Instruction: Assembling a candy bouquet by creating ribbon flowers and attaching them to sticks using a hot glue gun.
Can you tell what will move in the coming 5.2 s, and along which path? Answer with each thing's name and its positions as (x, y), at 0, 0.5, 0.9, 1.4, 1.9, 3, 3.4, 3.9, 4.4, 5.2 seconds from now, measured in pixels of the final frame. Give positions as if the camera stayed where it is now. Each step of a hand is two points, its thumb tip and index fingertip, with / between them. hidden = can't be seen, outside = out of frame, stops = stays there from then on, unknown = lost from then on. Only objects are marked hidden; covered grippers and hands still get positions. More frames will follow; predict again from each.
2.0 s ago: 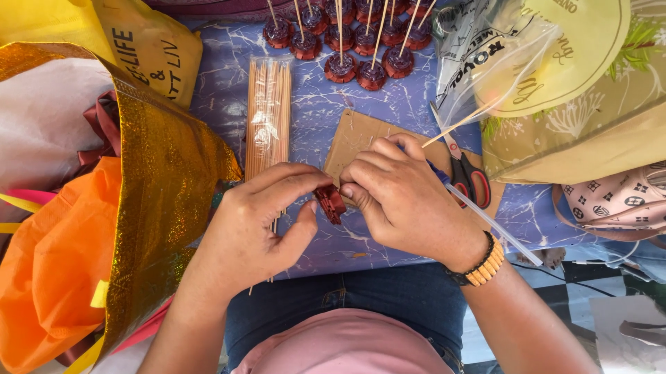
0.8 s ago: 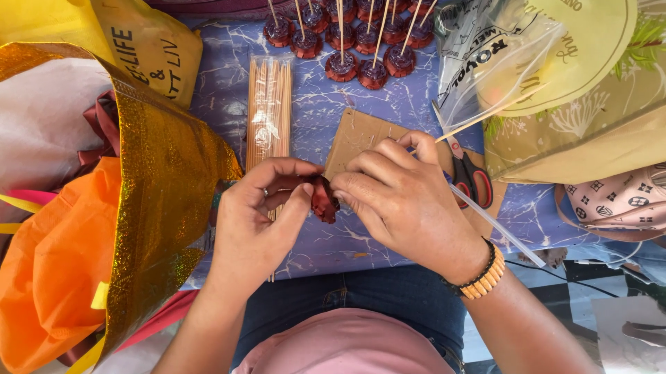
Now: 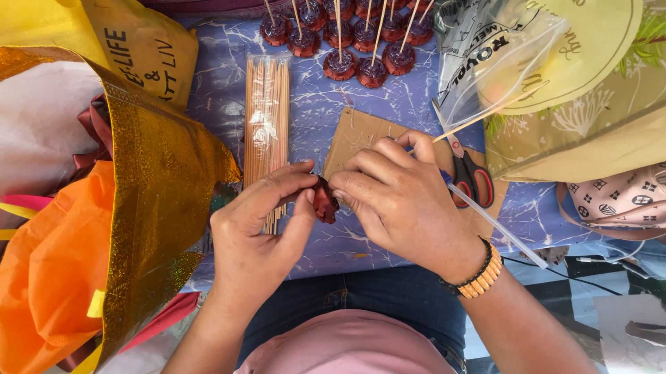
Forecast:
dark red ribbon flower on a wooden skewer: (324, 201) (324, 194) (321, 193) (317, 198) (350, 185) (328, 146) (337, 132) (319, 134) (339, 163) (321, 133)
left hand: (305, 193)/(315, 181) (310, 204)/(319, 186) (279, 189)/(280, 169) (315, 213)/(306, 161) (310, 208)/(320, 159) (295, 149)/(303, 138) (302, 145)/(314, 131) (284, 133)/(300, 125) (308, 147)/(320, 130) (295, 140)/(303, 129)
right hand: (345, 184)/(340, 190) (351, 174)/(340, 184) (354, 177)/(337, 182) (347, 184)/(334, 188) (335, 203)/(344, 168) (493, 143)/(487, 140) (330, 169)/(328, 158) (440, 156)/(421, 171) (358, 155)/(348, 139) (379, 147)/(379, 141)

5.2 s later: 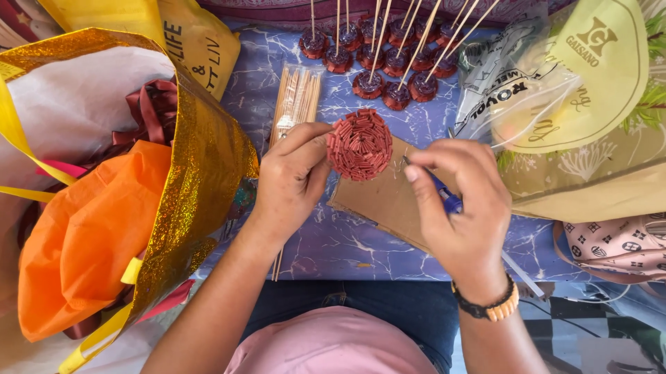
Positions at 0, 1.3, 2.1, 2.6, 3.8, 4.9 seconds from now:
dark red ribbon flower on a wooden skewer: (359, 144) (366, 156) (375, 210) (390, 226) (360, 236) (359, 191)
left hand: (335, 146)/(343, 138) (337, 147)/(348, 136) (343, 175)/(362, 161) (364, 229)/(384, 212) (375, 190)/(381, 185) (372, 170)/(376, 169)
right hand: (415, 163)/(416, 159) (390, 187)/(387, 181) (387, 229)/(390, 230) (402, 237)/(422, 228) (389, 240)/(383, 244) (396, 183)/(388, 184)

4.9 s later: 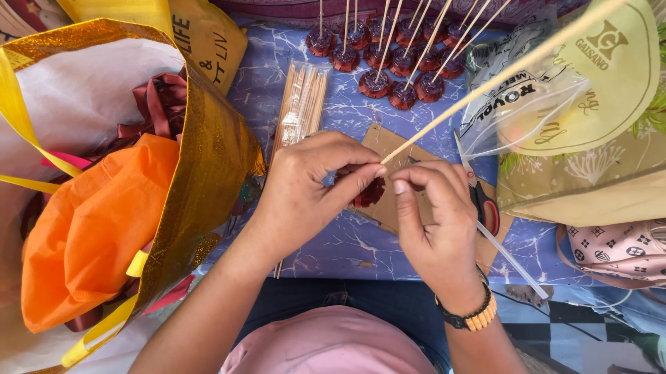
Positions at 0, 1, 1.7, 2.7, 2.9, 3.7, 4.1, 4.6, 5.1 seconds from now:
dark red ribbon flower on a wooden skewer: (365, 189) (359, 194) (368, 191) (343, 195) (336, 195) (329, 210) (334, 207) (322, 213) (333, 175)
left hand: (380, 168)/(383, 167) (392, 147)/(398, 146) (386, 153)/(394, 151) (347, 184)/(347, 184) (340, 182)/(338, 183) (351, 166)/(356, 163) (355, 165)/(359, 162) (347, 169)/(349, 165) (342, 141)/(346, 137)
right hand: (402, 182)/(394, 183) (375, 174)/(376, 169) (382, 165)/(377, 160) (377, 148)/(382, 147) (406, 130)/(413, 126) (392, 128)/(405, 104) (377, 138)/(382, 123) (506, 73)/(488, 91) (351, 171)/(347, 165)

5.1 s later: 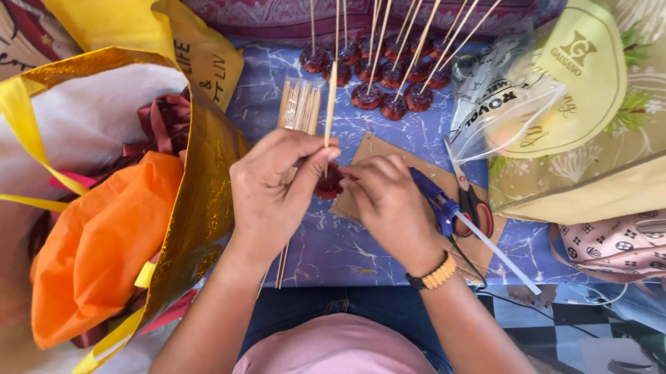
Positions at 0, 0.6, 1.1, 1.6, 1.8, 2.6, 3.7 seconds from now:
dark red ribbon flower on a wooden skewer: (329, 182) (331, 179) (344, 181) (363, 182) (379, 179) (316, 161) (350, 175)
left hand: (335, 150)/(340, 146) (339, 149)/(350, 148) (353, 156)/(366, 155) (366, 163)/(379, 164) (386, 170)/(397, 166) (307, 133)/(319, 128) (353, 162)/(361, 154)
right hand: (347, 178)/(342, 172) (361, 189)/(359, 194) (357, 177)/(348, 171) (370, 174)/(371, 175) (440, 165)/(424, 181) (347, 213)/(336, 193) (338, 181)/(347, 175)

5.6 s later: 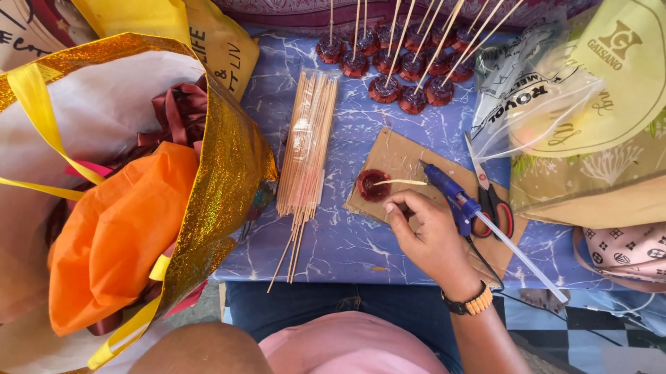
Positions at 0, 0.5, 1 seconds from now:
right hand: (390, 205)/(384, 207) (389, 209)/(384, 212) (404, 231)/(404, 241)

